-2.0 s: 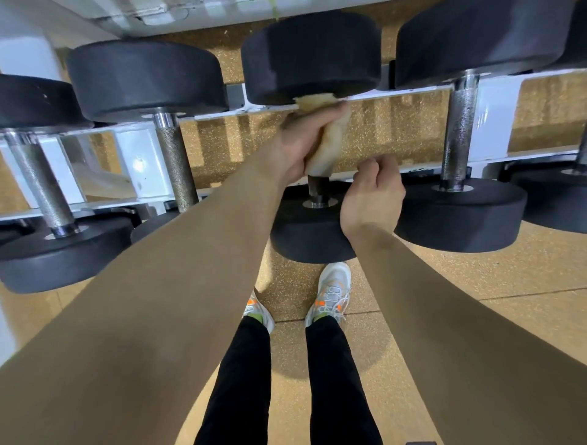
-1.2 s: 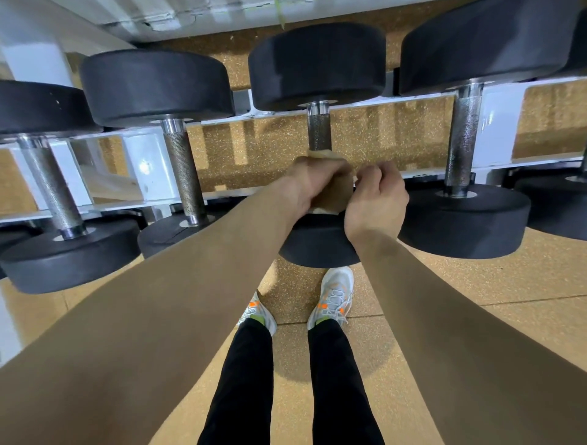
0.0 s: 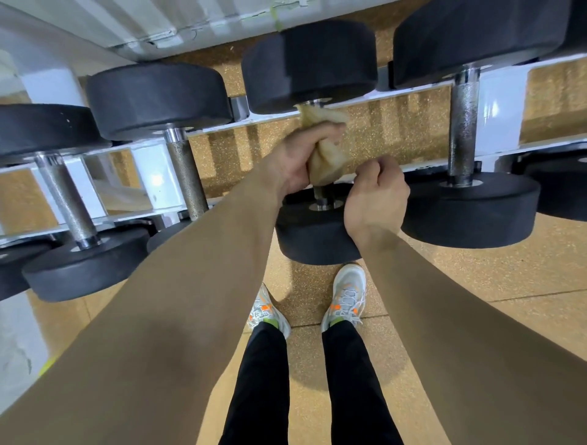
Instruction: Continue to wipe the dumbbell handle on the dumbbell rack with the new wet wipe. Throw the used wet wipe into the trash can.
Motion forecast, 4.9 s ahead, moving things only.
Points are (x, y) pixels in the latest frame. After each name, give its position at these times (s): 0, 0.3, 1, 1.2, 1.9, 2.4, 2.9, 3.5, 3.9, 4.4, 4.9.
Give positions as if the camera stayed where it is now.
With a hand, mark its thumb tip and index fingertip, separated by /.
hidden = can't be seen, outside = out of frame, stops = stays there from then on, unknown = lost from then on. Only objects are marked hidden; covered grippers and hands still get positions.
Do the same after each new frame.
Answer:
brown-stained wet wipe: (325, 147) (327, 176) (326, 159) (328, 173) (277, 371) hidden hidden hidden hidden hidden hidden
left hand: (345, 135)/(342, 140) (348, 189)/(346, 187) (350, 157)/(347, 162) (344, 184)/(340, 194) (276, 393)/(286, 398) unknown
right hand: (376, 164)/(360, 174) (372, 164)/(358, 178) (377, 165)/(360, 177) (375, 164)/(357, 178) (321, 291)/(326, 278) unknown

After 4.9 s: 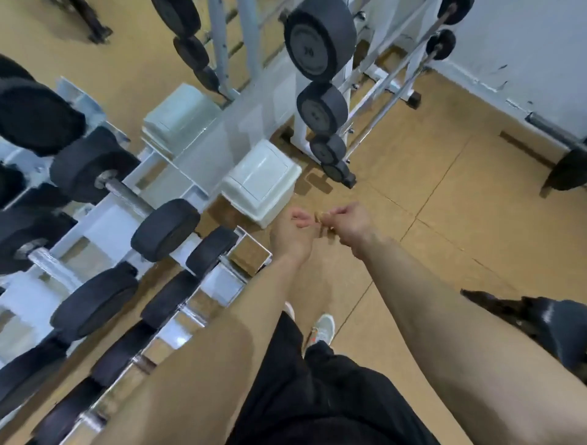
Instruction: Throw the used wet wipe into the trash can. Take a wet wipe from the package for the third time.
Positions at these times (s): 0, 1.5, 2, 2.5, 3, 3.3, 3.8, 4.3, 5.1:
white trash can swing lid: (262, 177) (255, 164) (257, 173) (257, 173) hidden hidden hidden hidden hidden
left hand: (318, 225)/(311, 218) (261, 181)/(256, 178) (263, 210)/(265, 209) (251, 395)/(254, 393) outside outside outside outside outside
right hand: (322, 220)/(319, 224) (288, 174)/(284, 174) (269, 177)/(270, 180) (240, 329)/(249, 329) outside outside outside outside outside

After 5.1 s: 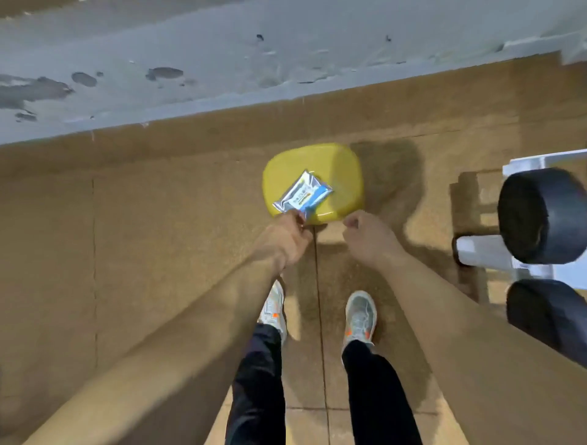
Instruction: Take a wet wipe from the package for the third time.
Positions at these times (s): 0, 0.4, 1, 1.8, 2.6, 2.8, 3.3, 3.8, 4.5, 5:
white wet wipe: hidden hidden hidden hidden hidden hidden (303, 181) (328, 187) (336, 214) (347, 209)
left hand: (307, 228)/(306, 220) (305, 202)/(311, 180) (294, 211)/(291, 204) (302, 210)/(288, 193) (296, 207)/(293, 187) (295, 206)/(293, 188) (297, 199)/(294, 181) (300, 203)/(296, 182) (310, 213)/(312, 192) (338, 200)/(335, 200)
right hand: (348, 230)/(343, 221) (325, 197)/(315, 183) (301, 194)/(301, 194) (310, 201)/(308, 192) (304, 198)/(299, 187) (298, 187)/(296, 187) (310, 179)/(310, 176) (344, 193)/(344, 189) (350, 214)/(352, 214) (365, 199)/(357, 197)

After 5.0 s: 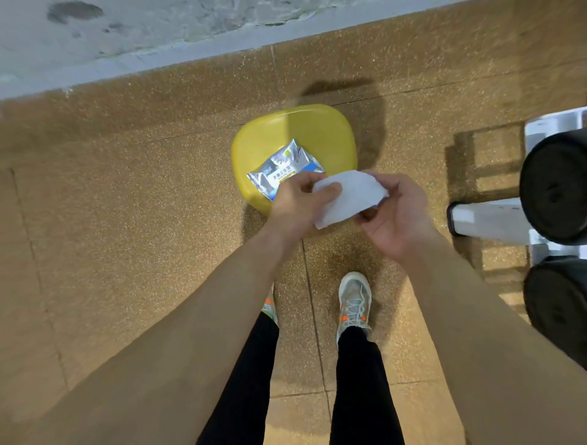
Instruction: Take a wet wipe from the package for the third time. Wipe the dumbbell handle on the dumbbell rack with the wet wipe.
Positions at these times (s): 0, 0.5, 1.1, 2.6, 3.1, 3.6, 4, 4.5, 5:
white wet wipe: (349, 196) (424, 236) outside outside outside outside outside outside outside
left hand: (336, 187)/(331, 186) (411, 216)/(404, 212) outside outside outside outside outside outside outside
right hand: (371, 182)/(361, 181) (447, 241)/(443, 239) outside outside outside outside outside outside outside

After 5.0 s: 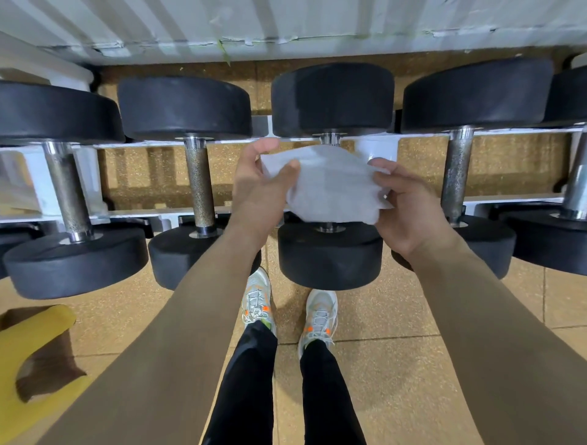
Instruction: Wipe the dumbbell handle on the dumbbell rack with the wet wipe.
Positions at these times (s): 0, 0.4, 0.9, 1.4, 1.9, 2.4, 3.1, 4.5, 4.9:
white wet wipe: (328, 184) (336, 168) (312, 165) (317, 171) (316, 181) (320, 202) (323, 198) (324, 199) (321, 179)
left hand: (295, 162)/(280, 144) (296, 147)/(274, 135) (280, 192)/(278, 187) (281, 188)/(283, 187) (280, 186)/(282, 187) (280, 185)/(283, 187) (282, 185)/(284, 188) (283, 185)/(286, 188) (315, 202)/(321, 188)
right hand: (371, 180)/(369, 166) (380, 159)/(377, 148) (310, 147)/(317, 153) (306, 149)/(302, 152) (300, 151)/(307, 156) (303, 194)/(314, 200) (304, 202)/(302, 202) (301, 191)/(300, 182) (336, 161)/(332, 173)

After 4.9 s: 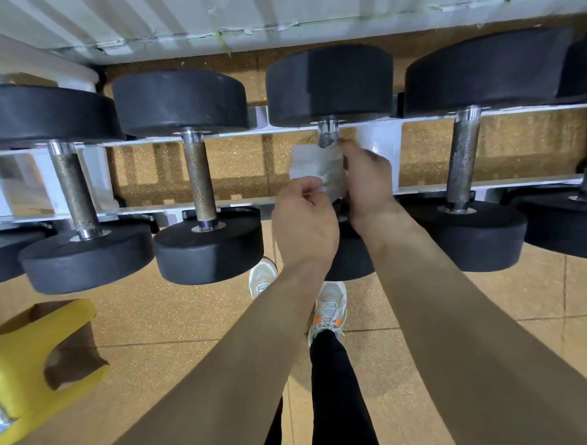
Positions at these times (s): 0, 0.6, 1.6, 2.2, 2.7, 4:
white wet wipe: (318, 168) (330, 178) (333, 172) (336, 172) (334, 175) (336, 183)
left hand: (312, 192)/(319, 178) (351, 179)/(335, 179) (359, 193)/(351, 193) (361, 147)/(352, 158) (330, 146)/(342, 158) (358, 161)/(348, 174)
right hand: (333, 148)/(330, 162) (380, 181)/(366, 185) (382, 190)/(366, 192) (382, 191)/(366, 196) stops

